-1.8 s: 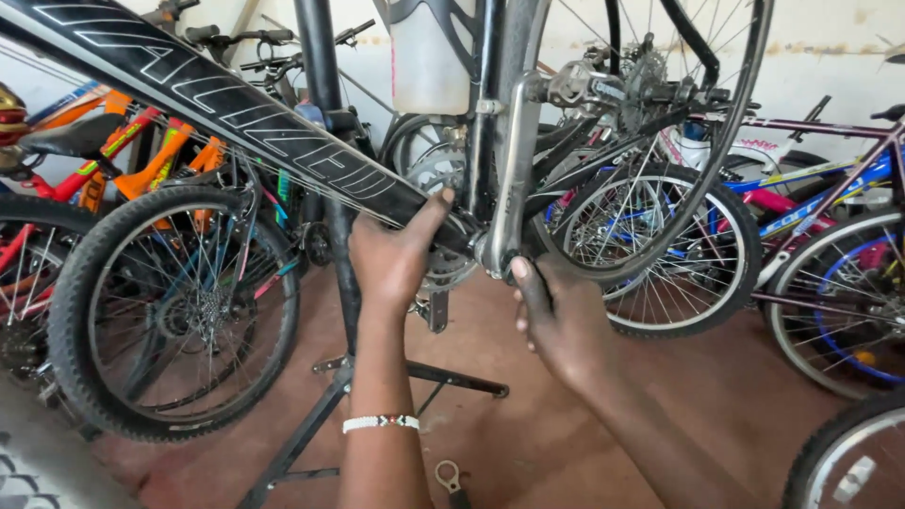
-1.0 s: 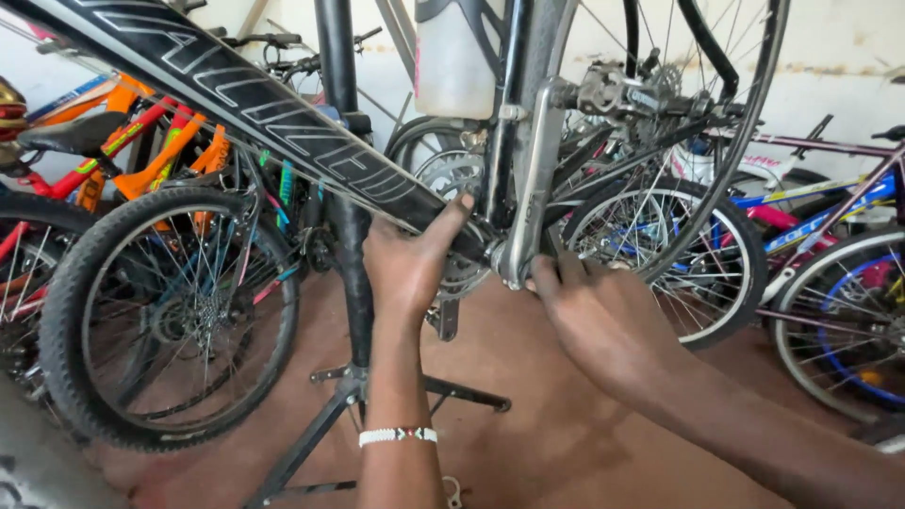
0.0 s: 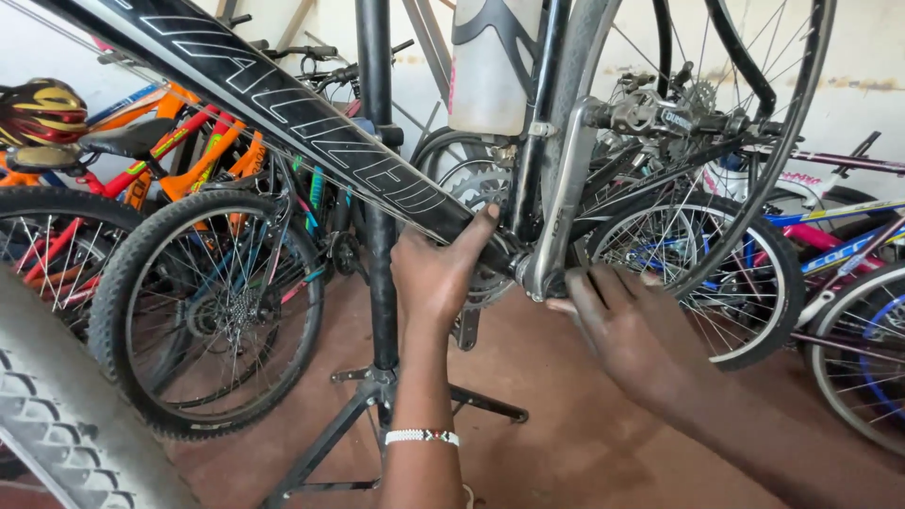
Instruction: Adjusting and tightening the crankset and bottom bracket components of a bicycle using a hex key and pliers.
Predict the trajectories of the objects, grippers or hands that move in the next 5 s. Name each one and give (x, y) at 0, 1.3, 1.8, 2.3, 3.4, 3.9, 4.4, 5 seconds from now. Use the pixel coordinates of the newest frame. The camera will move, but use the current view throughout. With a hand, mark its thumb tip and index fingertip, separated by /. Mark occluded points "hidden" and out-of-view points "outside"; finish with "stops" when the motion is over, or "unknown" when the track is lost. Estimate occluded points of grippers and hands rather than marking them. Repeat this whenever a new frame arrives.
silver crank arm with pedal: (564, 198) (564, 198) (486, 258) (466, 313) (515, 342) (523, 342) (531, 321) (533, 323)
left hand: (479, 219)/(453, 236) (507, 208)/(463, 217) (454, 277)/(449, 263) (588, 481)/(576, 452) (521, 259)/(555, 317) (523, 268)/(550, 317) (513, 262)/(565, 297) (511, 262)/(560, 306)
right hand: (562, 306)/(574, 277) (551, 294)/(584, 287) (557, 301)/(571, 270) (555, 300)/(565, 270) (545, 277)/(578, 297) (545, 272)/(581, 301) (548, 267)/(561, 316) (551, 271)/(558, 319)

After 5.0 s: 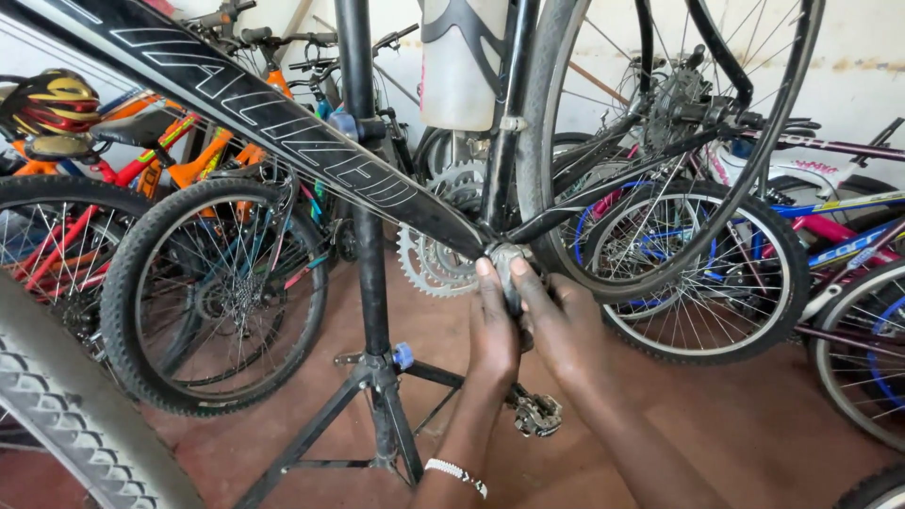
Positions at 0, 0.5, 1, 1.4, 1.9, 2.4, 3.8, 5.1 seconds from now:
left hand: (479, 256)/(528, 299) (483, 265)/(530, 306) (484, 261)/(525, 314) (487, 262)/(543, 297) (461, 310)/(500, 350) (411, 508)/outside outside outside
right hand: (514, 267)/(524, 312) (517, 293)/(549, 289) (522, 295)/(551, 292) (558, 289)/(569, 299) (608, 329)/(595, 371) (587, 455)/(576, 502) outside outside

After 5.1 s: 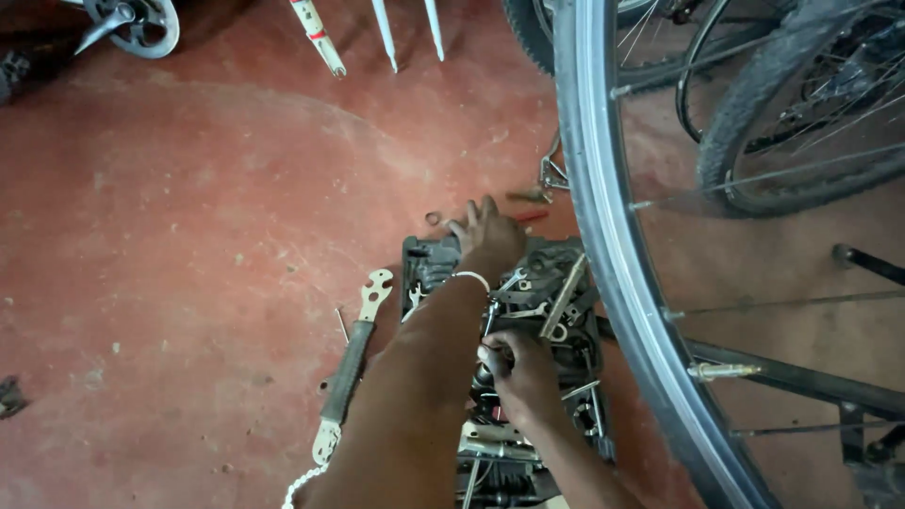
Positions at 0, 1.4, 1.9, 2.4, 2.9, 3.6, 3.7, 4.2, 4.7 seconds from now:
red-handled pliers: (515, 221) (523, 462) hidden hidden hidden hidden hidden hidden hidden
left hand: (517, 230)/(506, 228) (522, 461)/(522, 452) unknown
right hand: (485, 349)/(483, 344) outside/(538, 423) unknown

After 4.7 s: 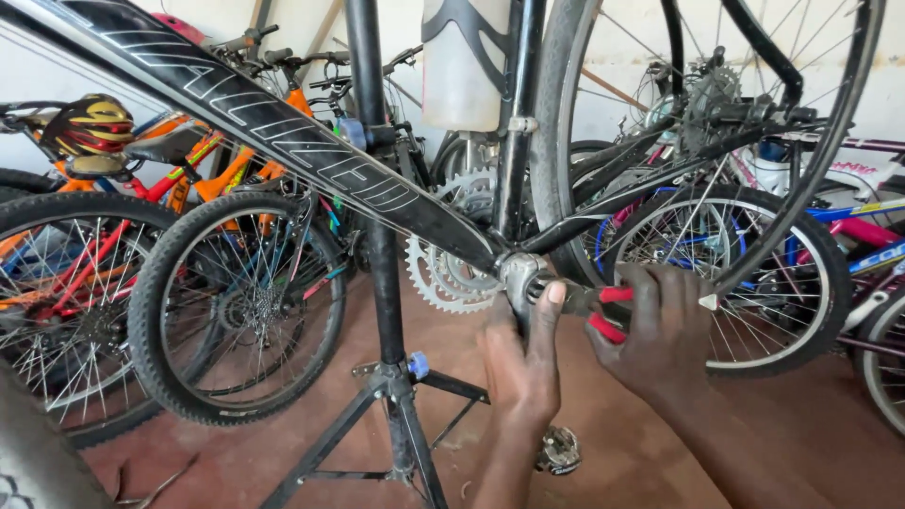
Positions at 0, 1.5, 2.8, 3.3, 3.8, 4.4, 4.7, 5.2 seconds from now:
silver crank arm with pedal: (522, 322) (527, 333) (527, 331) (526, 344) (521, 340) (513, 327) stops
red-handled pliers: (591, 301) (574, 324) (574, 299) (552, 284) (519, 301) (535, 286) (512, 310) (527, 284)
left hand: (555, 285)/(542, 323) (571, 290)/(551, 322) (550, 304)/(543, 319) (493, 279)/(536, 317) (513, 282)/(531, 302) (497, 275)/(523, 310) (497, 267)/(520, 303) (503, 282)/(522, 312)
right hand: (597, 310)/(622, 265) (575, 323)/(603, 314) (543, 312)/(566, 288) (548, 307)/(563, 277) (544, 332)/(543, 278) (533, 311)/(539, 281) (543, 326)/(531, 288) (537, 310)/(539, 279)

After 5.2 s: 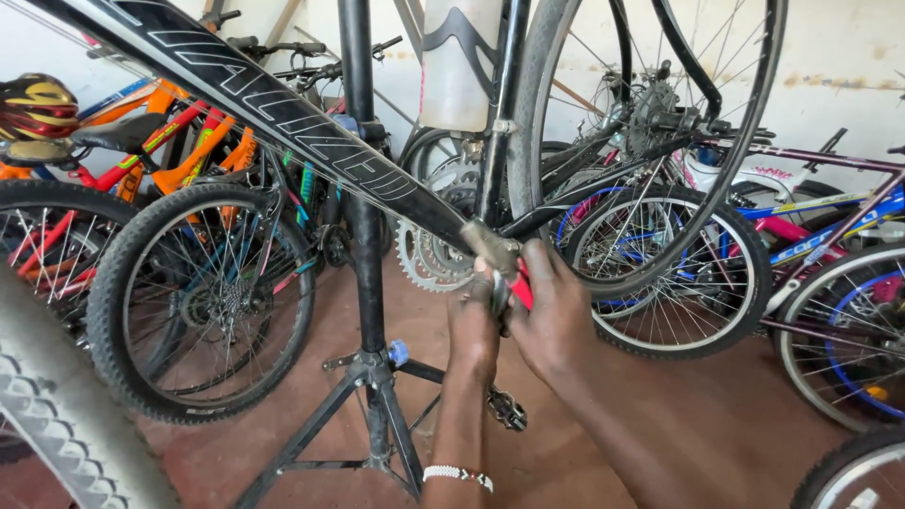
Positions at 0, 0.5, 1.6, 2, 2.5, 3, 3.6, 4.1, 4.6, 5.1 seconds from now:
silver crank arm with pedal: (501, 308) (500, 305) (498, 288) (496, 290) (502, 309) (502, 313) (505, 313) (504, 315) (504, 310) (504, 297)
small black crank tool: hidden hidden (537, 302) (547, 304) (538, 300) (530, 275) (529, 268) (526, 266) stops
red-handled pliers: (511, 269) (538, 253) (577, 290) (586, 291) (578, 283) (554, 265) (559, 269) (528, 278) (525, 283) (583, 279)
left hand: (486, 269)/(503, 295) (485, 255)/(512, 285) (516, 265)/(521, 294) (511, 266)/(520, 286) (483, 251)/(520, 274) (489, 251)/(514, 279) (490, 252)/(516, 276) (493, 277)/(505, 292) (502, 288)/(513, 301) (539, 264)/(522, 298)
right hand: (518, 291)/(522, 264) (527, 263)/(544, 242) (548, 293)/(544, 307) (557, 292)/(553, 308) (547, 288)/(546, 296) (531, 282)/(543, 260) (525, 276)/(534, 258) (534, 290)/(529, 261) (530, 291)/(533, 272) (556, 275)/(553, 264)

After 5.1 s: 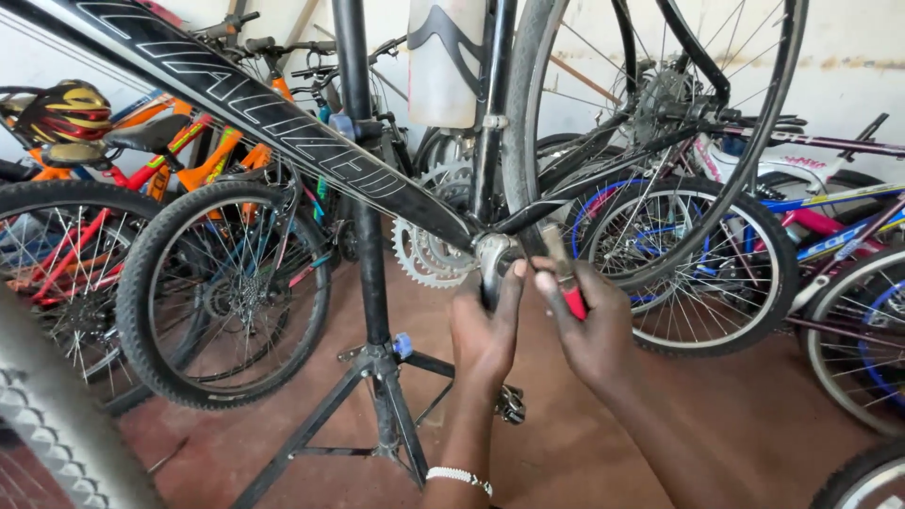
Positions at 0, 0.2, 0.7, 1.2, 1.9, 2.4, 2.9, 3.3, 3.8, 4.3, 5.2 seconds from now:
red-handled pliers: (566, 277) (582, 279) (563, 285) (553, 287) (544, 279) (534, 290) (544, 280) (553, 261) (555, 244) (549, 266) (537, 277)
left hand: (523, 263)/(510, 295) (522, 267)/(505, 301) (518, 272)/(503, 309) (522, 270)/(498, 302) (515, 269)/(493, 294) (516, 268)/(491, 282) (528, 274)/(495, 291) (513, 261)/(498, 291) (516, 263)/(495, 300) stops
right hand: (539, 273)/(538, 262) (557, 287)/(576, 278) (570, 313)/(580, 275) (567, 298)/(574, 272) (549, 295)/(562, 264) (537, 287)/(552, 277) (533, 277)/(559, 267) (559, 247)/(569, 241) (560, 219)/(565, 202) (554, 261)/(574, 243) (555, 273)/(558, 271)

